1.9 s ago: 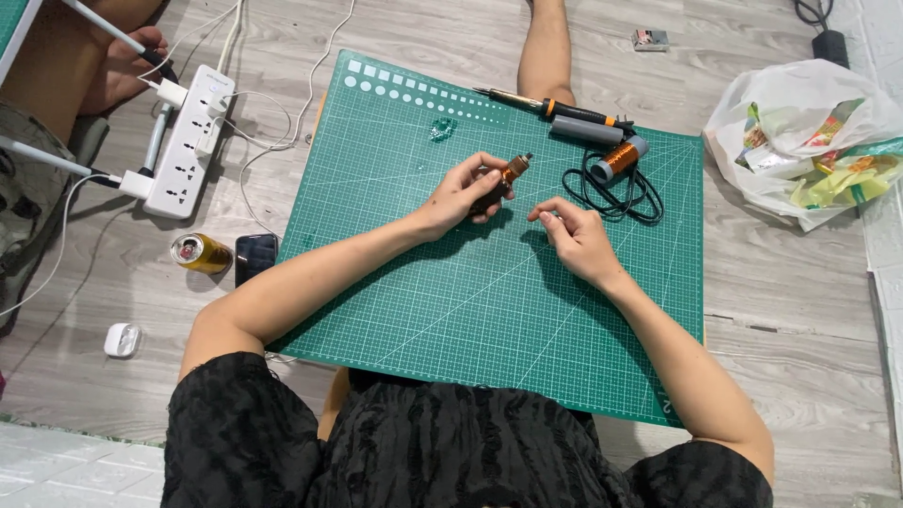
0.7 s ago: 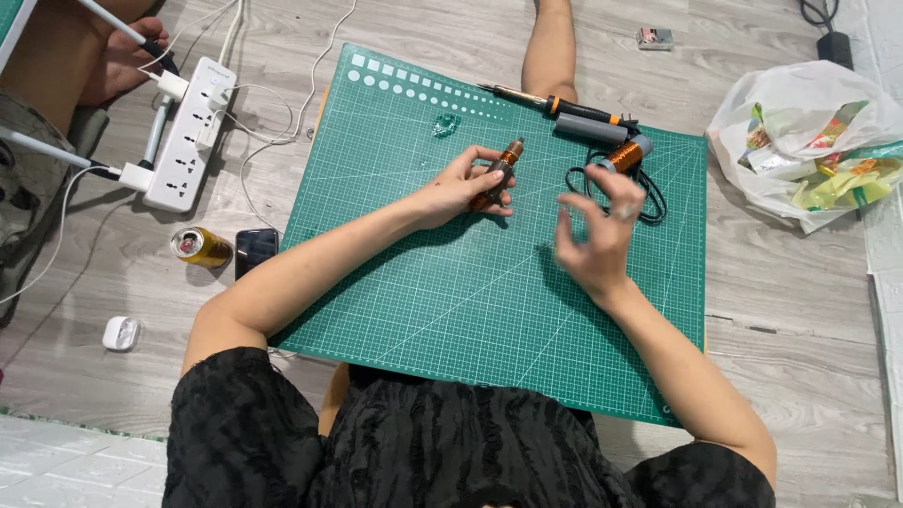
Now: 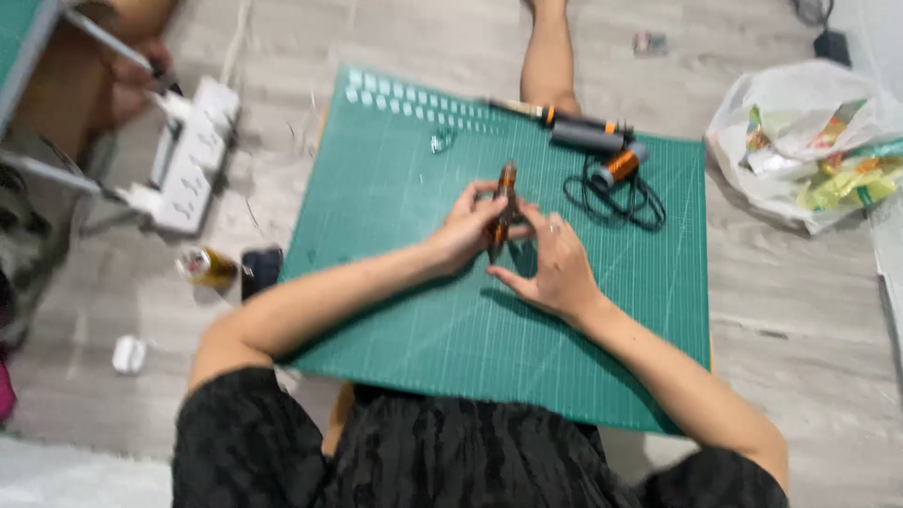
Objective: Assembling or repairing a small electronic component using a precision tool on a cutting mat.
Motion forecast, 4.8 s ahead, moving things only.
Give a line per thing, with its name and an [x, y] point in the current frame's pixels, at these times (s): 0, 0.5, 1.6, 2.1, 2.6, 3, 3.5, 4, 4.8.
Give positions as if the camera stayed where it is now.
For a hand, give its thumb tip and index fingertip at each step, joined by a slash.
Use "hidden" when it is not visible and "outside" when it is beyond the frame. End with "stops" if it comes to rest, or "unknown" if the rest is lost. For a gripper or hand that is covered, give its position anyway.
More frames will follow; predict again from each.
copper-wound motor armature: [502, 216] [526, 205] [526, 232] [520, 206] [514, 199] [522, 219] [503, 187] [516, 214] [506, 199]
left hand: [506, 197]/[503, 184] [529, 224]/[517, 194] [529, 248]/[541, 229] [521, 216]/[535, 193] [517, 209]/[529, 185] [526, 228]/[539, 205] [503, 192]/[515, 173] [521, 223]/[535, 201] [504, 205]/[520, 186]
right hand: [486, 270]/[519, 204] [504, 258]/[527, 257] [550, 231]/[539, 246] [539, 231]/[521, 226] [551, 225]/[533, 222] [599, 192]/[578, 190] [672, 179]/[660, 174] [549, 224]/[552, 177] [649, 182]/[689, 140]

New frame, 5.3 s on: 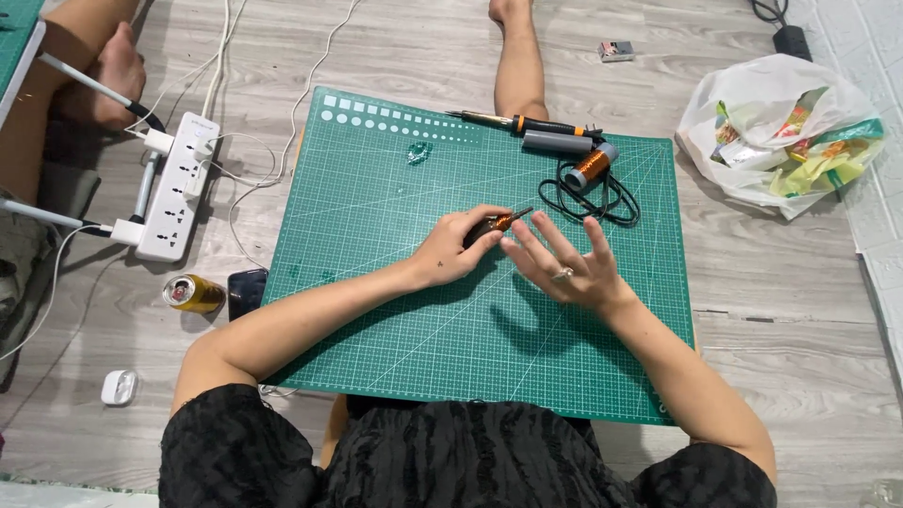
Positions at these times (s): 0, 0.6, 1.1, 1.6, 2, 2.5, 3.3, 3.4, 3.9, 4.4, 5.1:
copper-wound motor armature: [495, 224] [499, 226] [478, 199] [489, 214] [495, 223] [493, 221] [504, 247] [501, 245] [493, 228] [498, 242] [467, 201]
left hand: [498, 233]/[511, 212] [498, 234]/[511, 216] [475, 204]/[486, 191] [492, 222]/[502, 204] [496, 234]/[505, 212] [495, 228]/[503, 212] [504, 253]/[514, 234] [505, 252]/[515, 234] [498, 237]/[505, 215] [501, 253]/[506, 231] [475, 210]/[475, 187]
right hand: [520, 242]/[506, 237] [546, 206]/[544, 210] [649, 182]/[638, 152] [541, 213]/[534, 168] [579, 186]/[565, 183] [626, 187]/[613, 154] [528, 245]/[523, 236] [538, 241]/[536, 235] [577, 257]/[538, 204] [517, 236]/[500, 219] [539, 242]/[533, 246]

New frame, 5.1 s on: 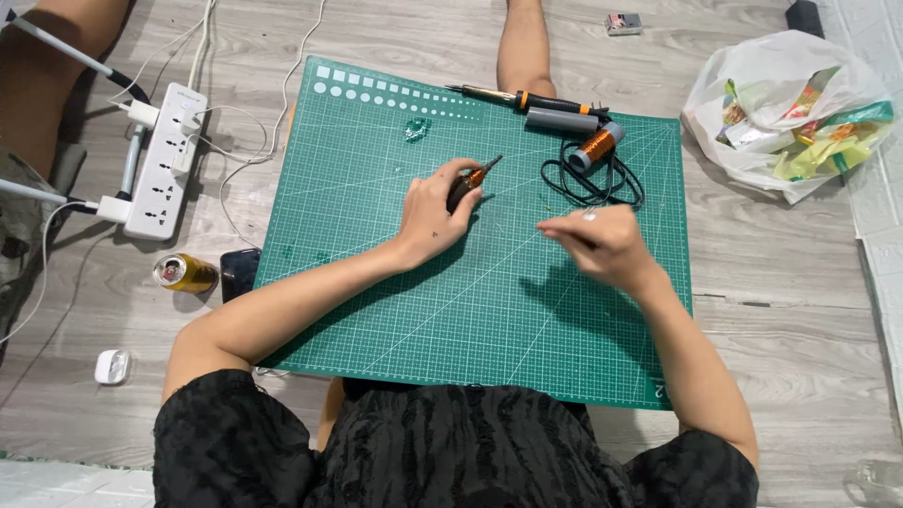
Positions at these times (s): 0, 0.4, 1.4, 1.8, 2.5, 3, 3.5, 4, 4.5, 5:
copper-wound motor armature: [471, 181] [465, 170] [496, 213] [497, 211] [489, 197] [496, 208] [462, 163] [479, 188] [382, 98] [321, 71]
left hand: [480, 191]/[480, 166] [470, 177]/[476, 156] [504, 221]/[516, 198] [501, 221]/[512, 197] [495, 206]/[503, 182] [499, 215]/[512, 195] [461, 169]/[473, 154] [480, 201]/[491, 183] [387, 106]/[391, 86] [326, 79]/[324, 59]
right hand: [547, 226]/[540, 229] [549, 230]/[533, 237] [532, 226]/[544, 191] [522, 228]/[510, 220] [524, 220]/[521, 221] [530, 235]/[521, 234] [566, 204]/[558, 205] [687, 147]/[687, 139] [691, 144]/[760, 106] [748, 208]/[747, 197]

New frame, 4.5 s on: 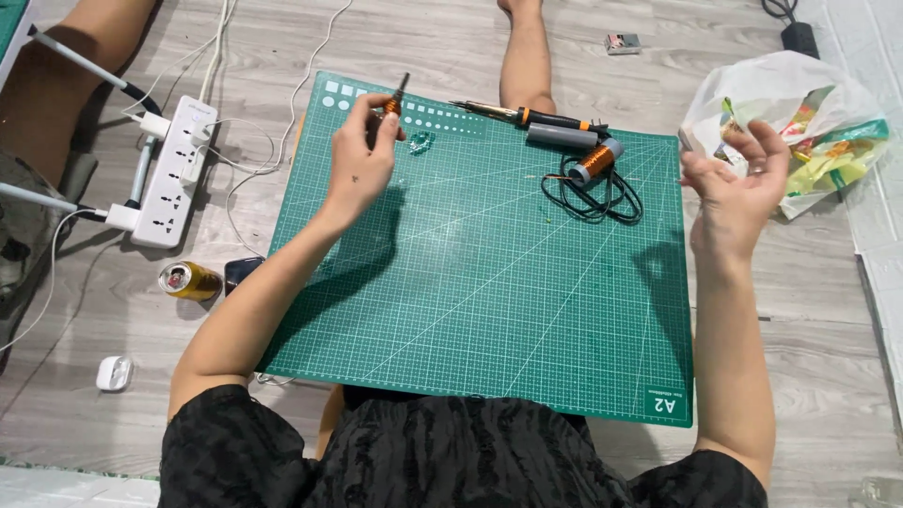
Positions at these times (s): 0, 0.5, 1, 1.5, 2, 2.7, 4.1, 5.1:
copper-wound motor armature: [388, 110] [330, 83] [311, 80] [459, 170] [506, 227] [486, 210] [502, 238] [501, 233]
left hand: [393, 118]/[397, 99] [334, 91]/[333, 72] [314, 86]/[315, 73] [456, 174]/[467, 166] [511, 238]/[519, 214] [491, 217]/[501, 195] [505, 246]/[519, 225] [503, 242]/[517, 220]
right hand: [690, 159]/[757, 123] [746, 222]/[746, 211] [840, 258]/[855, 264] [706, 223]/[729, 158] [549, 228]/[531, 224] [531, 242]/[509, 232] [516, 253]/[521, 203] [521, 248]/[510, 244]

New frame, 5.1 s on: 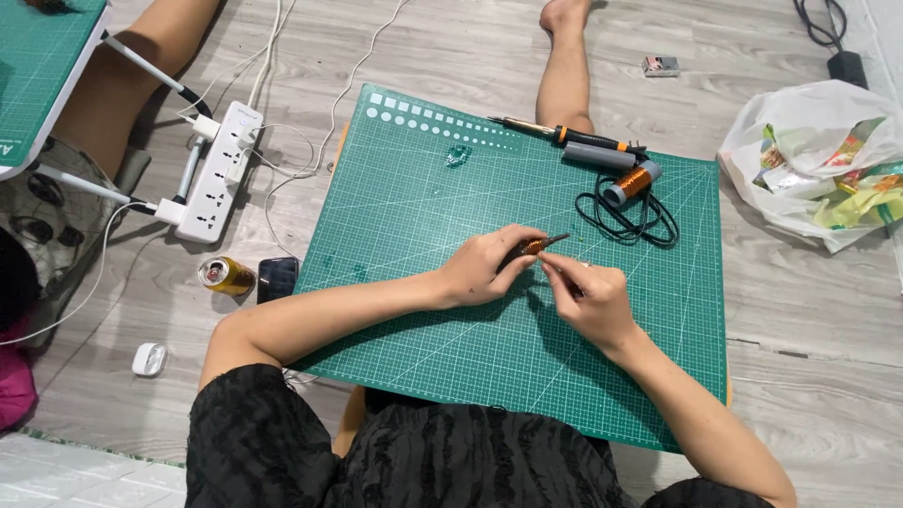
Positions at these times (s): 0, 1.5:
left hand: [531, 255]/[546, 235] [528, 256]/[525, 250]
right hand: [549, 262]/[538, 258] [541, 282]/[533, 267]

